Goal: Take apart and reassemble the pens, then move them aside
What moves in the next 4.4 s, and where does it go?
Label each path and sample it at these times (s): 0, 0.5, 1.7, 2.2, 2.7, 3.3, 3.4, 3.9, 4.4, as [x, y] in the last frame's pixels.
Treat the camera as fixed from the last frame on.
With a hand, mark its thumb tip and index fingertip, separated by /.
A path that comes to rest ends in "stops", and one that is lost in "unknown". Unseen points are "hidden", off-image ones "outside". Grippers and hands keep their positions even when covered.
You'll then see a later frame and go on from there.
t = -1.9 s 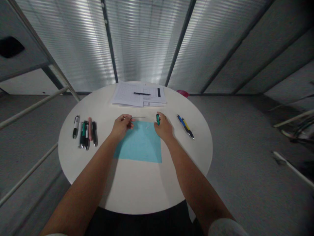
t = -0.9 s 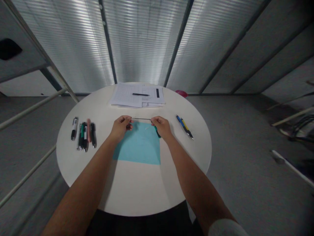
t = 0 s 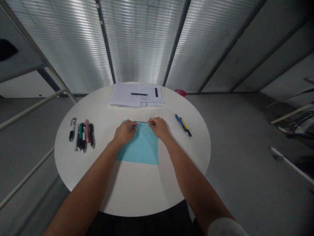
green pen barrel with black grip: [154, 125] [154, 125] [154, 125] [154, 125] [154, 125] [153, 124] [153, 124] [154, 124] [160, 118]
left hand: [135, 127]/[139, 126] [135, 127]/[136, 125] [129, 127]/[131, 123] [120, 119]/[120, 116] [113, 119]/[115, 115] [118, 119]/[118, 115] stops
right hand: [150, 123]/[148, 123] [151, 124]/[148, 123] [152, 123]/[148, 122] [161, 118]/[159, 114] [160, 119]/[157, 116] [153, 125]/[151, 122] [153, 125]/[151, 121] [154, 122]/[150, 119] [162, 114]/[158, 113]

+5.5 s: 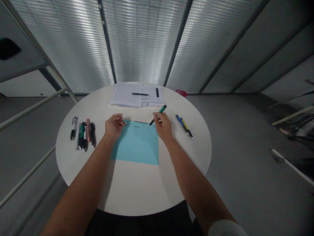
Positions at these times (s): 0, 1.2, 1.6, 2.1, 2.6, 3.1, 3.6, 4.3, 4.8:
green pen barrel with black grip: [158, 115] [150, 123] [147, 124] [149, 124] [157, 116] [148, 122] [144, 126] [147, 127] [148, 126]
small white pen clicker piece: [145, 128] hidden [143, 127] [143, 126] [136, 119] [136, 119] [137, 120] hidden hidden
left hand: [120, 119]/[121, 115] [130, 123]/[131, 120] [142, 128]/[143, 125] [142, 126]/[141, 126] [134, 119]/[131, 120] [134, 118]/[133, 117] [136, 120]/[135, 119] [139, 122]/[137, 123] [140, 122]/[138, 124]
right hand: [157, 117]/[153, 114] [149, 125]/[147, 120] [147, 126]/[144, 121] [146, 124]/[144, 120] [154, 117]/[153, 114] [147, 126]/[143, 116] [145, 130]/[140, 121] [146, 128]/[140, 122] [146, 128]/[141, 124]

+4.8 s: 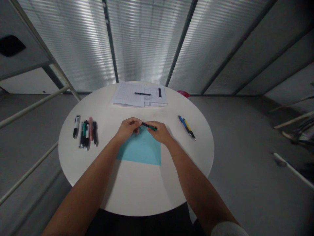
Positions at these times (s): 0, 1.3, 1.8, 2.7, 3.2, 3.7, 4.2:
green pen barrel with black grip: [150, 127] [159, 119] [151, 128] [153, 125] [156, 121] [152, 124] [154, 125]
thin ink refill: [144, 122] [144, 122] [144, 122] [146, 124] [147, 119] [145, 123] [138, 120]
left hand: [143, 122]/[141, 123] [138, 124]/[139, 123] [138, 125]/[140, 123] [139, 125]/[140, 124] [139, 124]/[141, 124] [142, 120]/[143, 123] [137, 116]/[140, 120]
right hand: [148, 128]/[143, 123] [157, 120]/[155, 118] [149, 128]/[145, 125] [150, 126]/[149, 124] [153, 122]/[153, 121] [148, 125]/[147, 124] [148, 123]/[150, 126]

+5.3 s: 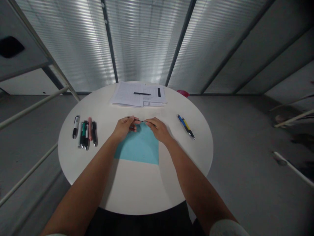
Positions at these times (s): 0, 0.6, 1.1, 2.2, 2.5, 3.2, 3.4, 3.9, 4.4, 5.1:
green pen barrel with black grip: [152, 124] [161, 115] hidden [154, 124] [154, 124] hidden hidden hidden hidden hidden
left hand: [135, 117]/[138, 120] [142, 124]/[143, 125] [141, 125]/[142, 125] [137, 126]/[140, 125] [136, 125]/[138, 126] [138, 126]/[139, 126] [138, 127]/[139, 125] [139, 125]/[140, 125] stops
right hand: [147, 123]/[144, 122] [160, 115]/[156, 113] unknown

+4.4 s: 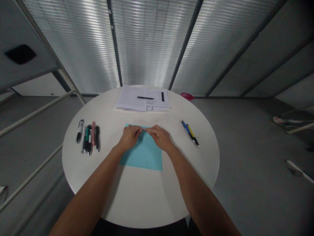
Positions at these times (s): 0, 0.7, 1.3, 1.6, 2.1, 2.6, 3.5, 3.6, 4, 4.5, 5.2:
green pen barrel with black grip: hidden hidden hidden hidden [153, 135] [154, 134] [153, 133] [153, 133] [152, 133] [152, 132] [156, 129]
left hand: [141, 131]/[143, 131] [142, 131]/[144, 132] [142, 131]/[144, 131] [143, 132]/[144, 132] [143, 133]/[144, 132] [144, 132]/[144, 132] [144, 132]/[144, 135] [145, 132]/[144, 135] [143, 132]/[143, 134] [140, 134]/[143, 131] [130, 130]/[130, 128]

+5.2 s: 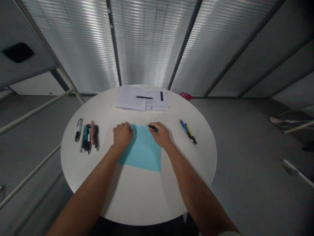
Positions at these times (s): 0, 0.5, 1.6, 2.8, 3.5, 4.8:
silver pen tip cone: hidden [128, 130] [134, 126] [141, 129] stops
left hand: [129, 129]/[129, 128] [128, 129]/[124, 127] [137, 127]/[134, 128] [144, 130]/[142, 129] stops
right hand: [151, 128]/[148, 125] [150, 129]/[148, 126] [149, 130]/[147, 125] [148, 130]/[143, 127] [147, 133]/[143, 130] [150, 134]/[146, 126]

